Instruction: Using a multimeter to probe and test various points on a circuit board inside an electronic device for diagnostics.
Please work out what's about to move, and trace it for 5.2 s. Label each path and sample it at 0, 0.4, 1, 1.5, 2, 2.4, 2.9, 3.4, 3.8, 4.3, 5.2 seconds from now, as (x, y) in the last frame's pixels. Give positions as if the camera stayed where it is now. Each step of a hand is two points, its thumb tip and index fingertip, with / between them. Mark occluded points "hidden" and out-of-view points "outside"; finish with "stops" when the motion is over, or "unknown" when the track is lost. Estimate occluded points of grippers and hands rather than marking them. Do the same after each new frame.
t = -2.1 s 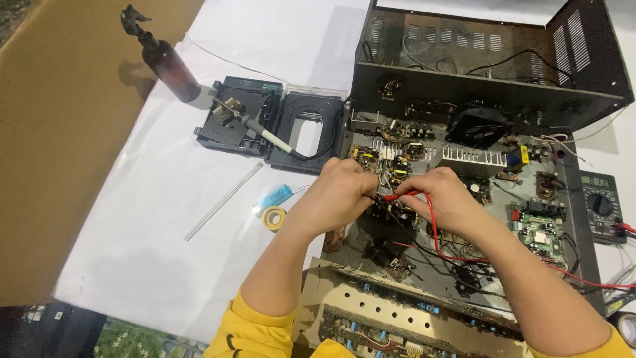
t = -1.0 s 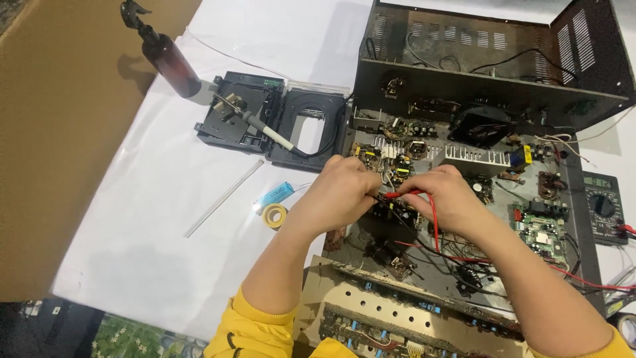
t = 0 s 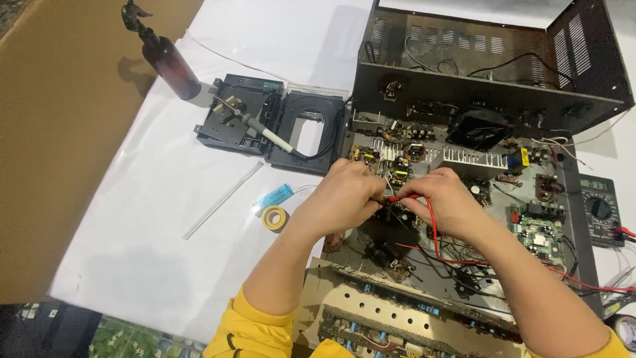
red multimeter probe: (396, 199) (397, 199) (404, 197) (402, 199) (406, 200) (415, 195) (411, 199) (410, 199) (411, 201) (410, 202) (419, 208)
black multimeter probe: (382, 202) (382, 202) (383, 201) (385, 203) (384, 207) (390, 204) (392, 204) (393, 205) (395, 208) (395, 210) (393, 216)
left hand: (373, 205)/(376, 201) (373, 206)/(376, 202) (373, 202)/(376, 201) (376, 204)/(379, 202) (373, 208)/(376, 206) (381, 207)/(384, 205) (385, 205)/(385, 204) (386, 207)/(390, 206) (387, 210)/(390, 209) (389, 211)/(392, 209) (388, 217)/(391, 217)
right hand: (404, 201)/(401, 198) (403, 202)/(402, 199) (410, 197)/(407, 194) (407, 200)/(404, 198) (415, 198)/(413, 197) (422, 193)/(418, 193) (418, 197)/(415, 198) (415, 198)/(413, 199) (417, 198)/(416, 199) (417, 199)/(416, 201) (428, 204)/(426, 206)

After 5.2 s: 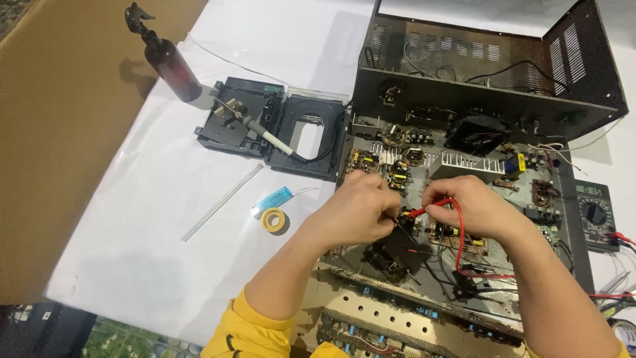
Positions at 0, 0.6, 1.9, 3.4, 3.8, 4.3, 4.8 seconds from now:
red multimeter probe: (418, 212) (412, 210) (411, 225) (413, 227) (419, 224) stops
black multimeter probe: (393, 219) (392, 218) (382, 230) stops
left hand: (387, 220)/(390, 220) (389, 222)/(391, 220) (376, 230)/(373, 231) stops
right hand: (427, 208)/(425, 210) (419, 206)/(416, 208) (425, 229)/(409, 225) (431, 230)/(413, 228) (436, 226)/(421, 224) stops

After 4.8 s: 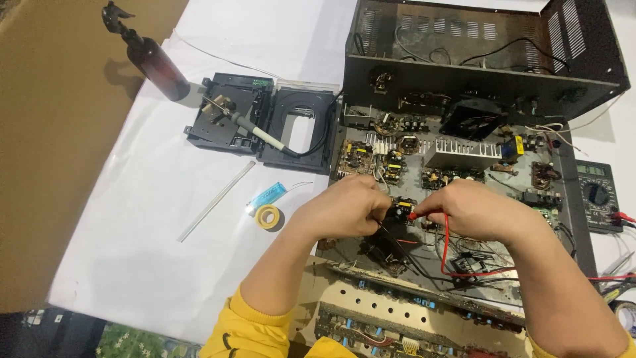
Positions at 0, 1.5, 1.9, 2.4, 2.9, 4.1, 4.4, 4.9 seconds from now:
red multimeter probe: (414, 216) (416, 215) (416, 215) (417, 212) (416, 212) (385, 208) (383, 213) (385, 218)
black multimeter probe: (379, 222) (375, 224) (381, 228) (385, 235) (388, 236) (356, 217) stops
left hand: (371, 224)/(369, 223) (365, 221)/(361, 223) (365, 225)/(365, 225) (367, 223)/(370, 233) (365, 226)/(372, 234) (350, 216)/(345, 219) stops
right hand: (432, 218)/(417, 214) (434, 216)/(419, 216) (432, 218)/(418, 216) (435, 214)/(418, 214) (433, 215)/(417, 214) (397, 211)/(388, 203) (394, 222)/(384, 214) (413, 223)/(387, 221)

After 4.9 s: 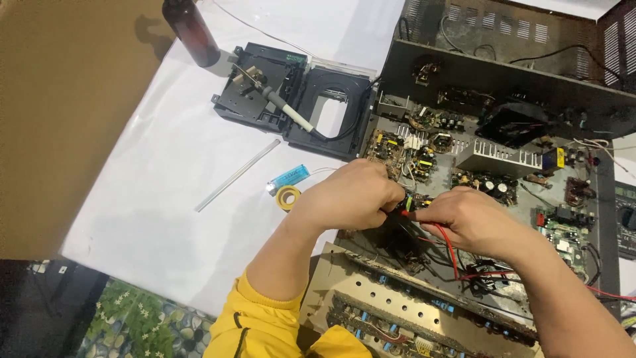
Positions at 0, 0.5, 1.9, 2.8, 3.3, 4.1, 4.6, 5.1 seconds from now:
red multimeter probe: (409, 214) (414, 203) (425, 184) (421, 186) (422, 187) (416, 189) (417, 171) (412, 173)
black multimeter probe: (386, 212) (384, 202) (392, 178) (393, 175) (392, 181) (393, 181) (387, 172) (385, 170)
left hand: (382, 208)/(376, 211) (375, 198)/(367, 200) (385, 182)/(391, 176) (386, 179)/(390, 174) (382, 182)/(387, 179) (383, 182)/(386, 180) (375, 173)/(383, 167) (375, 171)/(384, 166)
right hand: (438, 223)/(412, 218) (431, 213)/(417, 203) (441, 171)/(431, 176) (438, 172)/(426, 176) (437, 189)/(424, 184) (433, 191)/(420, 184) (439, 181)/(427, 170) (435, 183)/(421, 172)

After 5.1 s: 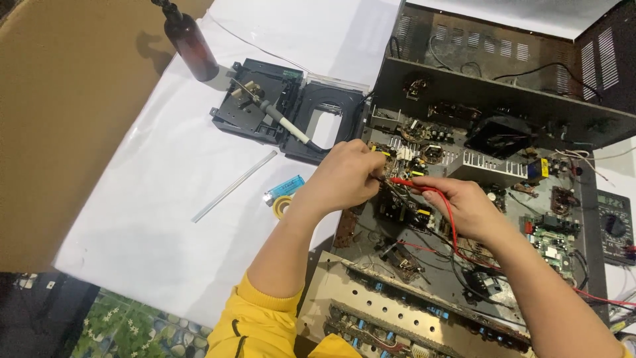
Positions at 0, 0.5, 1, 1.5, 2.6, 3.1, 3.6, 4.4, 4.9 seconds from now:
red multimeter probe: (404, 183) (404, 183) (403, 183) (407, 179) (403, 183) (402, 180) (402, 181) (402, 182) (450, 182)
black multimeter probe: (379, 179) (379, 178) (379, 178) (380, 176) (380, 175) (375, 170) (373, 167) (372, 168) (393, 191)
left hand: (369, 181)/(377, 176) (368, 180)/(377, 176) (370, 180)/(378, 175) (370, 177)/(376, 174) (370, 177)/(377, 174) (367, 170)/(373, 169) (368, 169)/(370, 168) (366, 170)/(367, 168) (394, 193)/(387, 200)
right hand: (427, 192)/(413, 182) (427, 193)/(413, 180) (427, 191)/(412, 180) (431, 190)/(418, 177) (423, 193)/(412, 181) (425, 191)/(411, 178) (423, 191)/(410, 177) (421, 194)/(408, 178) (473, 167)/(461, 172)

